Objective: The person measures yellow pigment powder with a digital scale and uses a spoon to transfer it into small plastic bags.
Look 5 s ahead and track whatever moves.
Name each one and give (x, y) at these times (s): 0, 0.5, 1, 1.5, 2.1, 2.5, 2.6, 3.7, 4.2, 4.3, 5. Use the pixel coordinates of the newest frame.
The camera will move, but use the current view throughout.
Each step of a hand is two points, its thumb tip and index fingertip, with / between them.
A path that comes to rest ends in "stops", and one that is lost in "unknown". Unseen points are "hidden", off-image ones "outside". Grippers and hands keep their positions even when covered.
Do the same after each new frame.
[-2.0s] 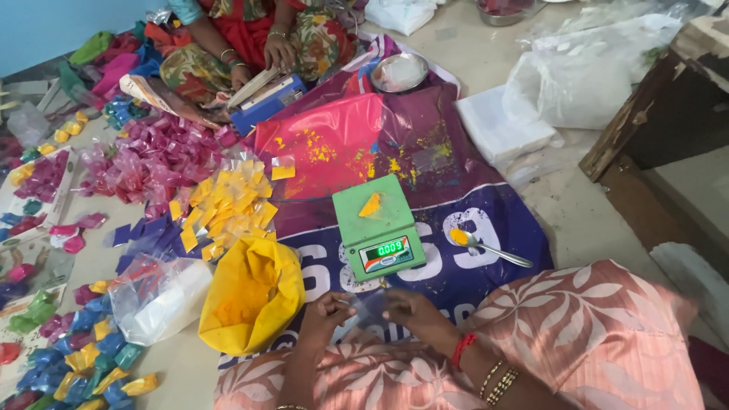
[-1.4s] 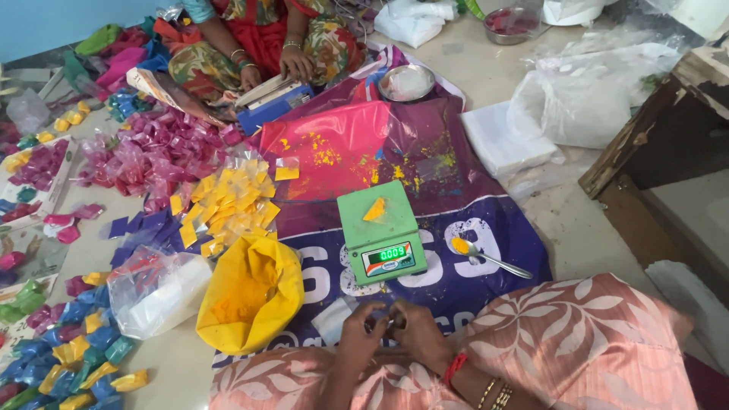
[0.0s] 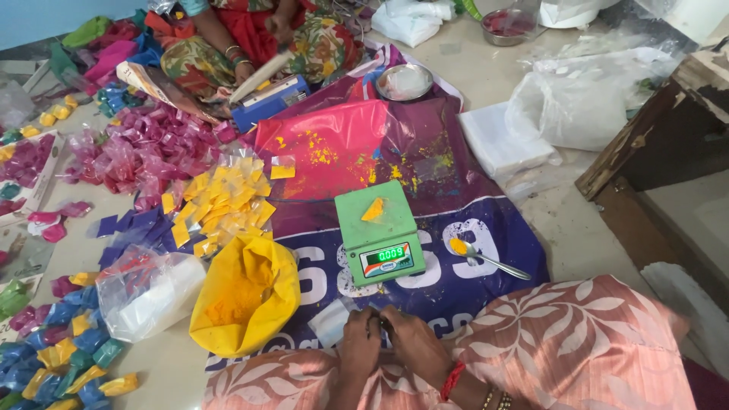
steel spoon: hidden hidden hidden (258, 292) (262, 290) (260, 288) (249, 285) (324, 275) (429, 221) (428, 222) (420, 212)
small empty clear plastic pouch: (379, 323) (381, 325) (397, 322) (402, 314) (205, 325) (187, 333) (188, 332) (193, 333) (198, 330) (198, 331) (198, 324)
left hand: (373, 317)/(377, 314) (376, 319)/(381, 311) (400, 333)/(399, 301) (406, 331)/(393, 292) (229, 299)/(200, 307) (196, 314)/(176, 325) (196, 312)/(178, 323) (202, 313)/(180, 323) (212, 310)/(186, 320) (212, 311)/(187, 321) (214, 305)/(189, 312)
right hand: (390, 329)/(386, 317) (387, 342)/(386, 317) (406, 325)/(404, 310) (401, 324)/(403, 327) (296, 276)/(295, 259) (280, 275)/(278, 270) (269, 274)/(268, 269) (365, 268)/(365, 266) (467, 227)/(465, 224) (460, 226)/(458, 224) (458, 223)/(457, 218)

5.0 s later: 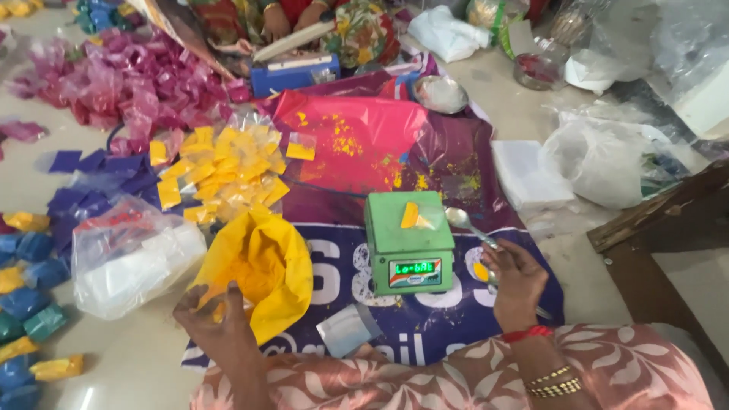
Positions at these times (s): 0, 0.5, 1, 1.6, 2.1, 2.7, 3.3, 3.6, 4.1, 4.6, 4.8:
steel spoon: (474, 230) (286, 280) (271, 283) (272, 286) (308, 286) (484, 240) (452, 229) (453, 228) (474, 242) (424, 340) (425, 349)
small empty clear plastic pouch: (213, 305) (191, 313) (200, 310) (195, 316) (195, 314) (210, 309) (213, 308) (217, 308) (216, 309) hidden hidden
yellow sack of pigment powder: (256, 273) (255, 272) (256, 275) (261, 274) (260, 276) (258, 279) (257, 280) (260, 279) (258, 280) (254, 289) (254, 289)
left hand: (235, 287)/(202, 290) (203, 298)/(182, 302) (215, 297)/(194, 300) (211, 297)/(192, 300) (210, 298)/(189, 303) (227, 296)/(199, 301) (229, 295)/(198, 301) (231, 295)/(200, 300) (232, 294)/(203, 297) (310, 305)/(292, 284) (344, 332)/(331, 303)
right hand: (499, 249)/(496, 243) (318, 279)/(312, 271) (288, 280)/(285, 278) (296, 277)/(290, 275) (347, 282)/(338, 281) (513, 258)/(506, 254) (471, 244)/(465, 236) (469, 251)/(462, 235) (500, 262)/(495, 254) (449, 318)/(444, 313) (461, 264)/(457, 258)

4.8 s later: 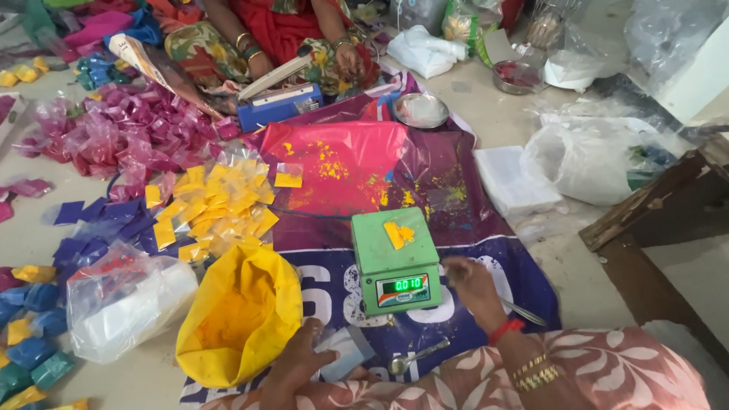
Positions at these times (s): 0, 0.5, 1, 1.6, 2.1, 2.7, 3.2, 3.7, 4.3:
small clear pouch with yellow powder: (400, 235) (402, 234) (400, 245) (379, 269) (374, 272) (256, 298) (262, 279) (390, 245) (387, 243)
left hand: (333, 352)/(319, 323) (358, 335)/(339, 299) (364, 288)/(358, 280) (351, 280)/(356, 280) (356, 279)/(362, 278) (235, 319)/(229, 312) (243, 318)/(245, 311) (266, 318)/(268, 312) (273, 317)/(274, 312)
right hand: (447, 273)/(442, 266) (415, 234)/(416, 232) (410, 266)/(408, 261) (391, 293)/(387, 287) (387, 296)/(383, 291) (291, 295)/(281, 291) (288, 288)/(286, 280) (402, 254)/(398, 245) (397, 403)/(392, 396)

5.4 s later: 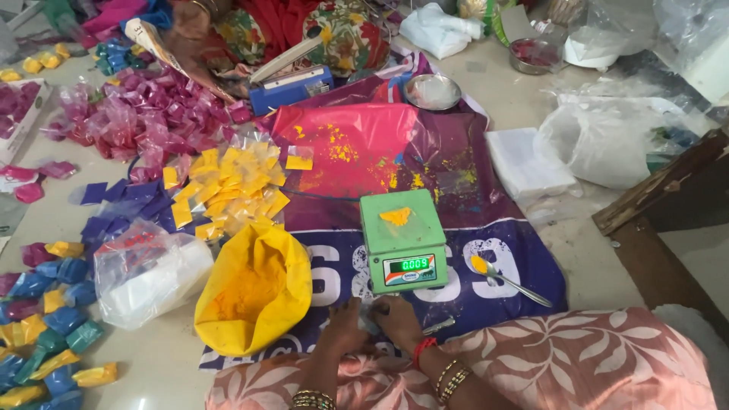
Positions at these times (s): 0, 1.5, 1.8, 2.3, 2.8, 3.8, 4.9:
steel spoon: (436, 327) hidden (356, 298) (253, 278) (270, 277) (438, 237) (433, 290)
small empty clear plastic pouch: (368, 317) (195, 299) (182, 311) (180, 316) (180, 312) (209, 300) (218, 290)
left hand: (366, 336)/(356, 297) (215, 283)/(183, 286) (195, 293)/(176, 296) (190, 295)/(175, 303) (195, 292)/(177, 300) (231, 285)/(200, 288) (242, 281)/(209, 280)
right hand: (371, 314)/(374, 303) (443, 322)/(443, 319) (384, 286)/(378, 279) (273, 272)/(270, 265) (296, 267)/(292, 264) (466, 247)/(465, 242) (476, 292)/(469, 279)

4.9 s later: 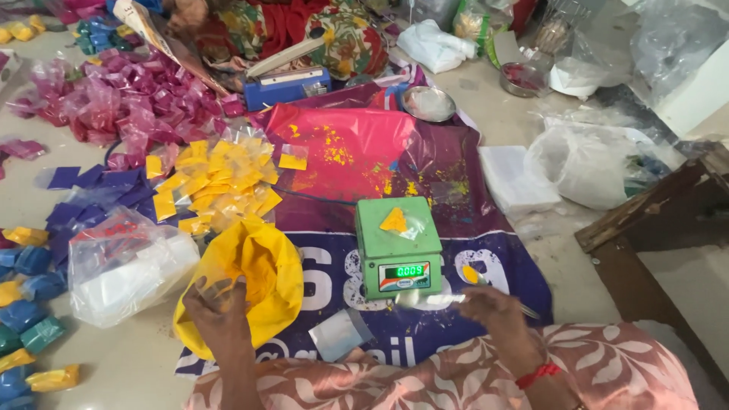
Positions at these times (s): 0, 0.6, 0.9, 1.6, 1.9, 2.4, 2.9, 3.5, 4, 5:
steel spoon: (431, 298) (414, 337) (412, 339) (272, 282) (251, 273) (257, 290) (280, 283) (271, 272) (255, 283) (414, 283)
small empty clear plastic pouch: (215, 288) (231, 286) (232, 285) (173, 313) (167, 316) (164, 313) (176, 308) (185, 305) (180, 305) (193, 303)
left hand: (242, 280)/(206, 278) (256, 282)/(222, 278) (258, 279)/(223, 274) (189, 292)/(170, 302) (181, 292)/(166, 304) (180, 292)/(164, 304) (195, 289)/(172, 301) (199, 289)/(174, 299) (199, 286)/(174, 294) (214, 286)/(191, 292)
right hand: (474, 302)/(467, 289) (442, 327)/(435, 320) (443, 330)/(437, 324) (298, 278)/(296, 270) (275, 270)/(270, 263) (284, 278)/(280, 276) (312, 274)/(307, 271) (292, 275)/(289, 268) (276, 279)/(273, 274) (477, 299)/(450, 293)

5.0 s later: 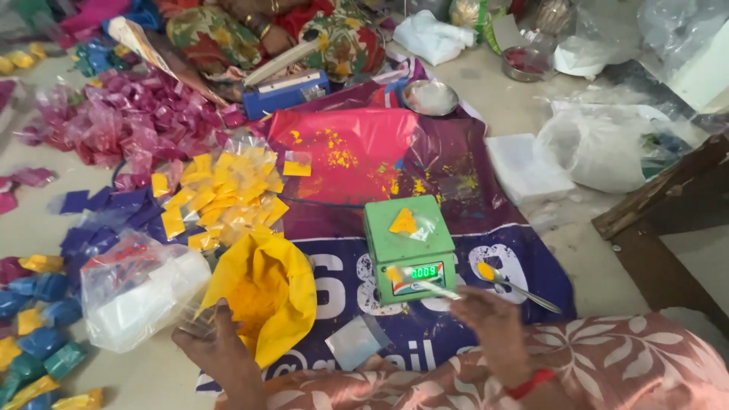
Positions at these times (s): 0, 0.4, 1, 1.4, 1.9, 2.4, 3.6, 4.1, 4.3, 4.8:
steel spoon: (424, 285) (462, 242) (446, 226) (461, 233) (431, 319) (427, 325) (270, 275) (263, 289) (263, 292) (267, 287)
small empty clear plastic pouch: (200, 322) (206, 320) (212, 319) (211, 317) (225, 308) (230, 306) (195, 319) (189, 321) (192, 323) (188, 330)
yellow sack of pigment powder: (261, 296) (263, 296) (267, 292) (265, 295) (260, 295) (263, 298) (263, 276) (263, 273) (265, 276) (267, 279)
left hand: (220, 304)/(198, 312) (227, 303)/(200, 310) (233, 301)/(206, 311) (232, 299)/(204, 307) (249, 296)/(220, 297) (251, 291)/(220, 290) (210, 298)/(194, 313) (203, 300)/(189, 315) (205, 302)/(190, 317) (203, 308)/(186, 322)
right hand: (491, 298)/(462, 293) (487, 256)/(484, 250) (466, 251)/(463, 237) (489, 255)/(485, 246) (457, 317)/(453, 310) (456, 323)/(450, 318) (289, 274)/(284, 267) (283, 283)/(277, 279) stops

